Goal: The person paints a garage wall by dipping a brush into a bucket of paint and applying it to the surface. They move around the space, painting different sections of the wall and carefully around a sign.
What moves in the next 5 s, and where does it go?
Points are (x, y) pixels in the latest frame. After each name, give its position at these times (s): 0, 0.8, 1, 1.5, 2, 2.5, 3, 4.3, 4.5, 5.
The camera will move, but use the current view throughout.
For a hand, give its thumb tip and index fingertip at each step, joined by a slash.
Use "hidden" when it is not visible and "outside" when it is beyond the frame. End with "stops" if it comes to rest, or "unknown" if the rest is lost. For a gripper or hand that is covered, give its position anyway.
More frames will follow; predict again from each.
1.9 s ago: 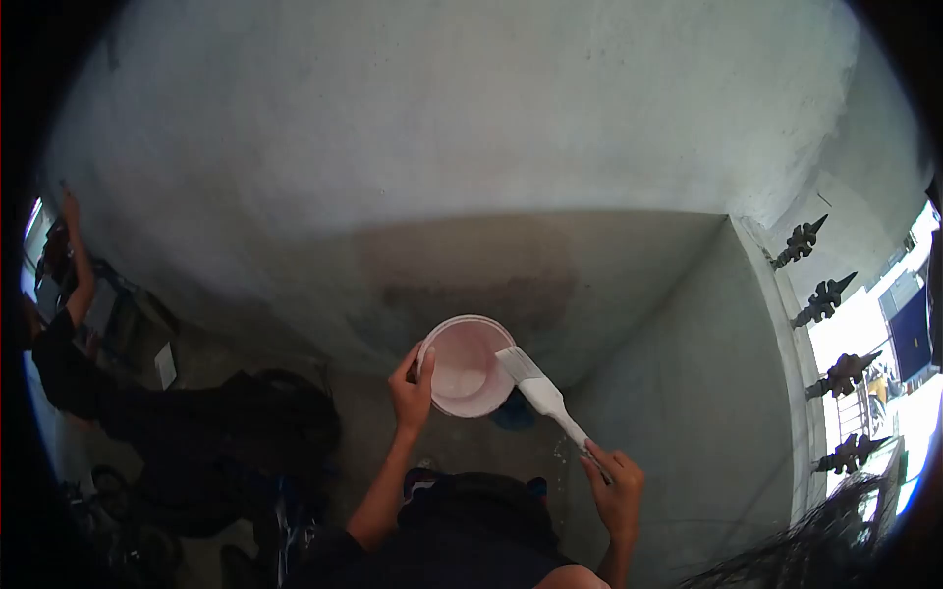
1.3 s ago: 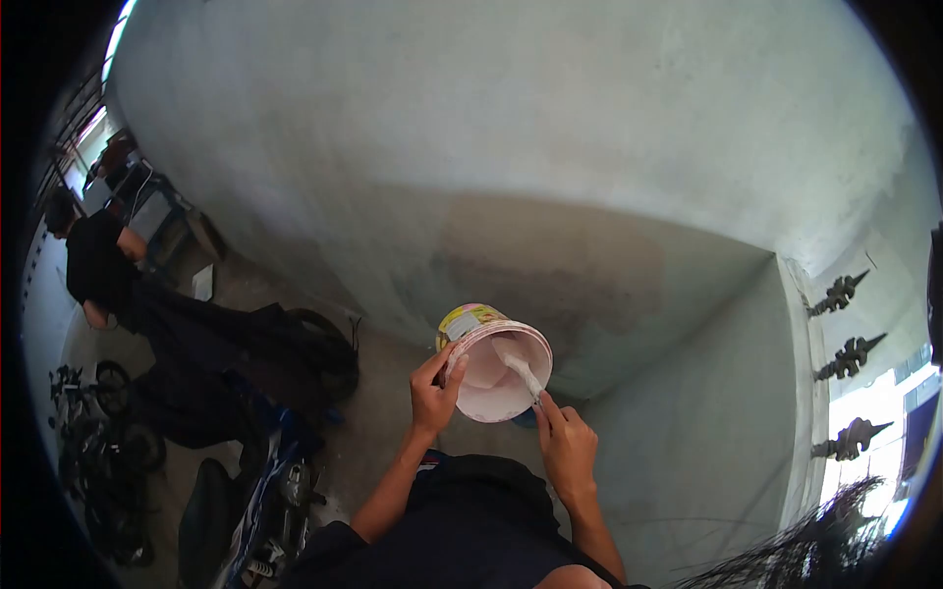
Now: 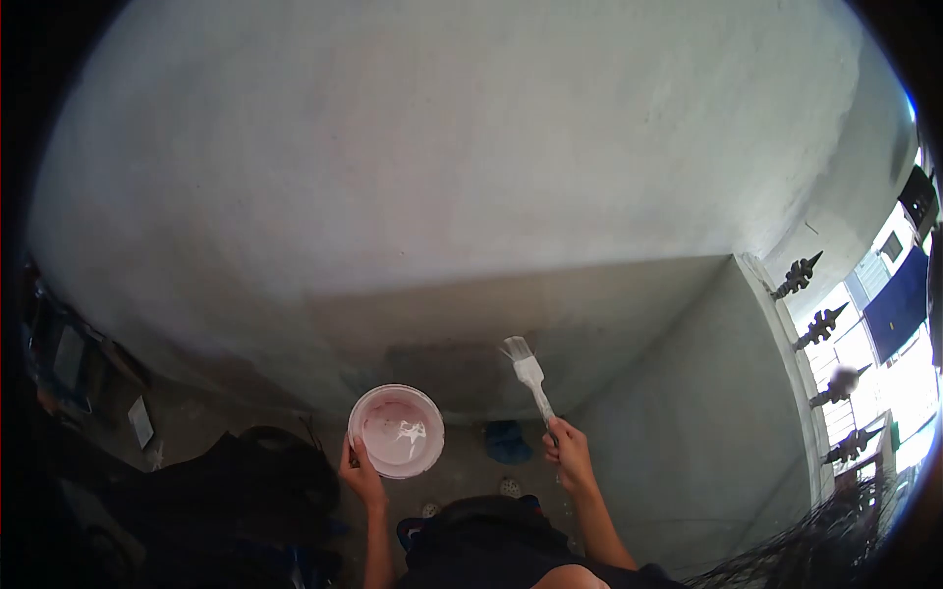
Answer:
small pink paint bucket: (396, 431) (438, 420) (430, 423) (410, 435) (367, 459) (341, 472) (354, 504) outside outside outside
white paintbrush: (532, 377) (579, 314) (550, 366) (594, 312) (520, 379) (559, 302) (494, 389) outside outside outside
left hand: (358, 439)/(353, 430) (403, 431)/(395, 423) (395, 435)/(387, 427) (373, 446)/(367, 436) (328, 470)/(326, 460) (303, 484)/(303, 474) (325, 527)/(321, 515) outside outside outside
right hand: (552, 419)/(539, 425) (593, 367)/(585, 366) (562, 396)/(555, 403) (610, 363)/(594, 366) (529, 402)/(525, 407) (567, 358)/(551, 360) (503, 406)/(498, 418) outside outside outside

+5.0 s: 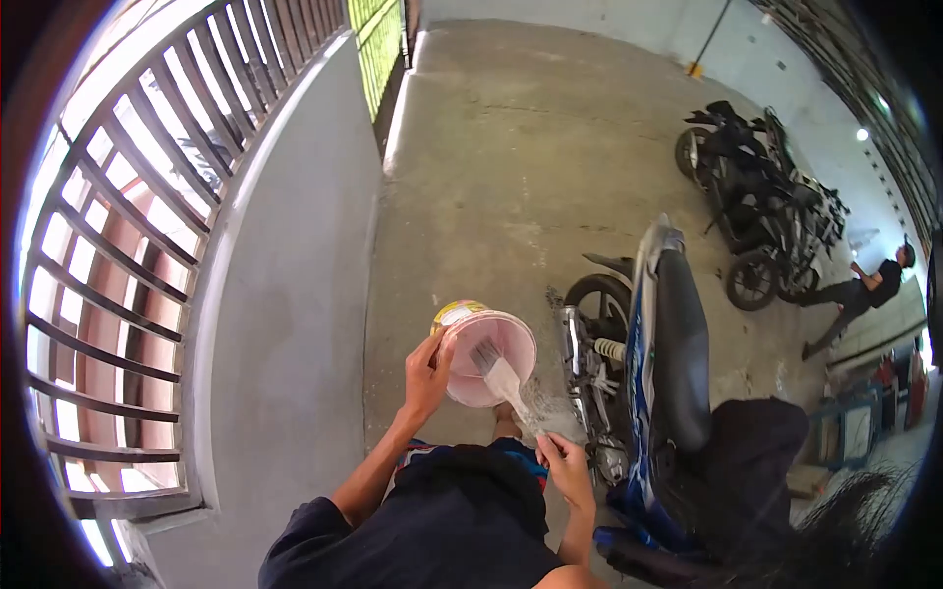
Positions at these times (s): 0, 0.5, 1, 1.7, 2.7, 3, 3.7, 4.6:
small pink paint bucket: (485, 355) (527, 192) (499, 107) (494, 44) (498, 2) outside outside outside
white paintbrush: (508, 389) (559, 195) (504, 118) (511, 60) (508, 3) outside outside outside
left hand: (451, 343)/(447, 329) (499, 180)/(491, 174) (477, 104)/(470, 102) (479, 38)/(476, 38) outside outside outside outside
right hand: (541, 439)/(534, 450) (582, 218)/(578, 214) (528, 125)/(525, 125) (540, 66)/(536, 70) (512, 3)/(512, 7) outside/(517, 0) outside outside

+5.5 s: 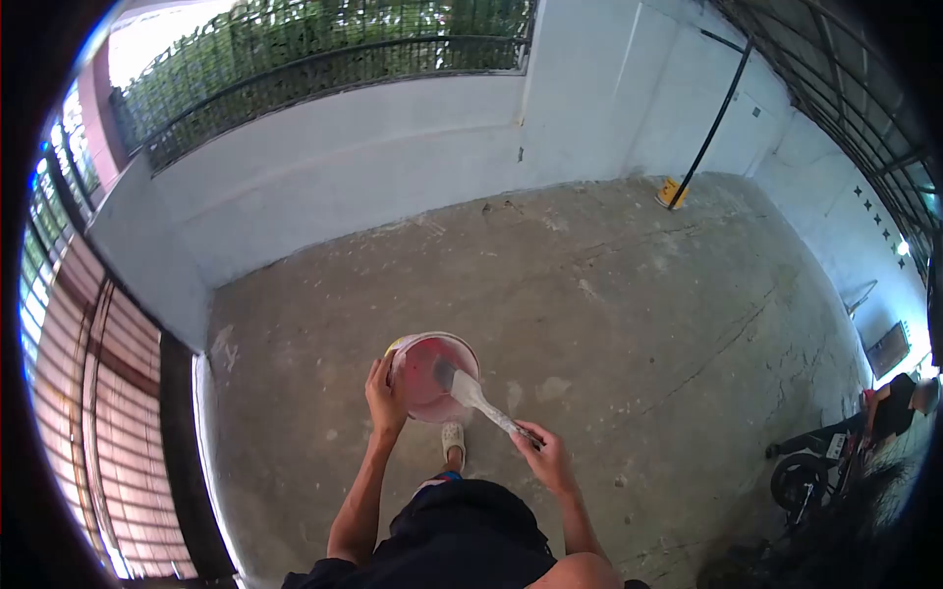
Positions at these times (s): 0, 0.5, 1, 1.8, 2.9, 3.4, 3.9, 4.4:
small pink paint bucket: (435, 377) (488, 217) (516, 147) (524, 110) (515, 95) stops
white paintbrush: (479, 401) (521, 250) (540, 177) (549, 122) (542, 73) (547, 76) (536, 77) (531, 72)
left hand: (400, 366)/(395, 351) (468, 201)/(464, 196) (502, 137)/(498, 137) (512, 102)/(509, 104) (504, 89)/(502, 93) stops
right hand: (516, 432)/(516, 424) (546, 276)/(542, 278) (558, 191)/(555, 198) (559, 129)/(558, 136) (548, 77)/(550, 80) (547, 79)/(550, 81) (536, 80)/(539, 80) (530, 75)/(533, 75)

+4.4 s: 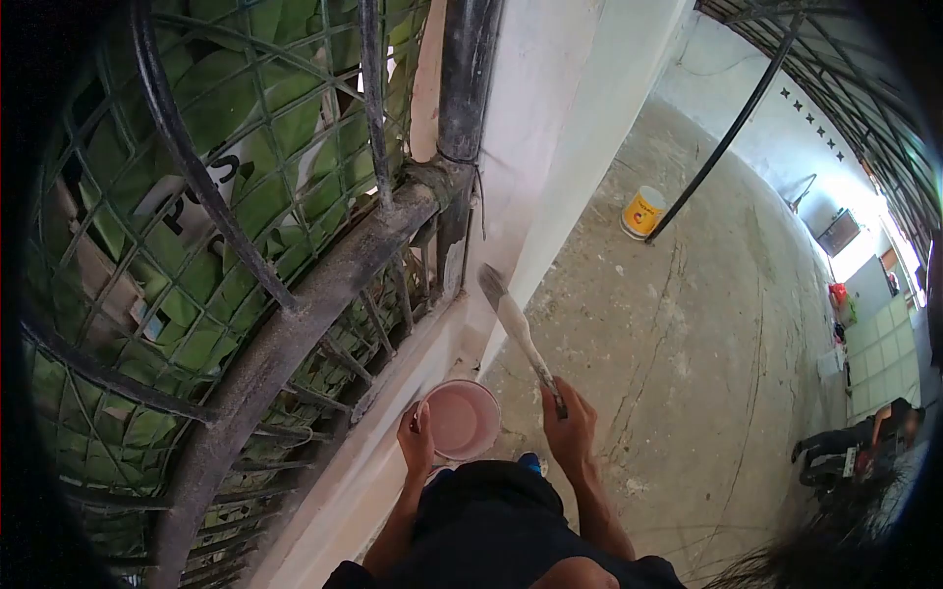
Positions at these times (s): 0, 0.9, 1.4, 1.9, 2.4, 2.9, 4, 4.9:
small pink paint bucket: (460, 420) (460, 422) (461, 424) (456, 429) (459, 428) (466, 428) (707, 443) (775, 391)
white paintbrush: (520, 334) (549, 323) (605, 262) (518, 356) (546, 310) (537, 376) (708, 463) (768, 400)
left hand: (426, 408)/(423, 403) (427, 411)/(425, 405) (428, 413)/(425, 408) (422, 417)/(421, 411) (425, 418)/(421, 412) (432, 417)/(425, 412) (707, 417)/(701, 414) (776, 367)/(769, 368)
right hand: (545, 392)/(554, 381) (586, 375)/(594, 359) (637, 361)/(650, 338) (544, 402)/(549, 392) (569, 382)/(578, 364) (556, 419)/(562, 410) (711, 488)/(705, 485) (773, 413)/(768, 414)

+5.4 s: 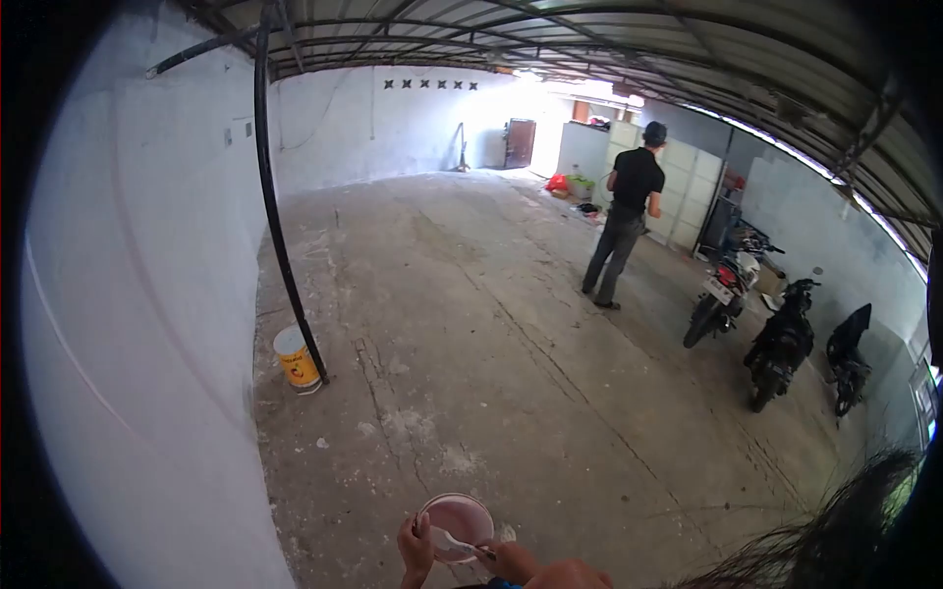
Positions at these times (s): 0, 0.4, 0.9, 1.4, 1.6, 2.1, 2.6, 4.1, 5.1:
small pink paint bucket: (455, 527) (454, 442) (374, 403) (293, 357) (280, 355) (237, 324) (189, 313) (176, 291) (186, 295)
white paintbrush: (455, 545) (468, 449) (393, 392) (318, 346) (304, 348) (248, 287) (204, 271) (160, 177) (166, 200)
left hand: (425, 516)/(423, 518) (422, 438)/(419, 442) (351, 413)/(349, 418) (271, 362)/(271, 371) (262, 359)/(260, 369) (219, 329)/(217, 339) (171, 314)/(172, 324) (159, 295)/(161, 303) (169, 300)/(171, 309)
right hand: (483, 551)/(486, 544) (493, 452)/(491, 449) (427, 386)/(426, 388) (344, 340)/(344, 342) (330, 338)/(332, 341) (268, 271)/(262, 273) (219, 251)/(215, 253) (179, 184)/(179, 176) (188, 203)/(184, 194)

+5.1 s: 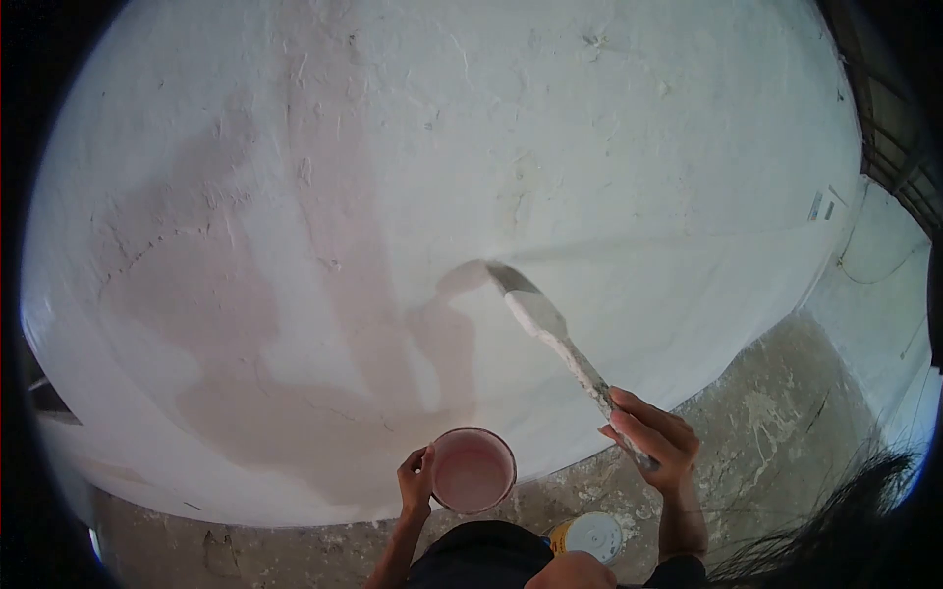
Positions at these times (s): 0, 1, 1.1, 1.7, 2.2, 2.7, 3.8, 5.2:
small pink paint bucket: (470, 470) (447, 488) (443, 490) (412, 528) (414, 513) (411, 526) hidden (862, 510)
white paintbrush: (560, 342) (558, 261) (522, 326) (454, 457) (541, 330) (446, 482) hidden (859, 526)
left hand: (428, 448)/(431, 450) (406, 465)/(411, 466) (402, 467)/(406, 469) (383, 499)/(385, 501) (381, 485)/(387, 486) (389, 493)/(391, 494) unknown
right hand: (603, 433)/(612, 410) (598, 392)/(591, 366) (561, 436)/(550, 420) (468, 523)/(468, 501) (561, 425)/(576, 399) (467, 517)/(478, 507) unknown

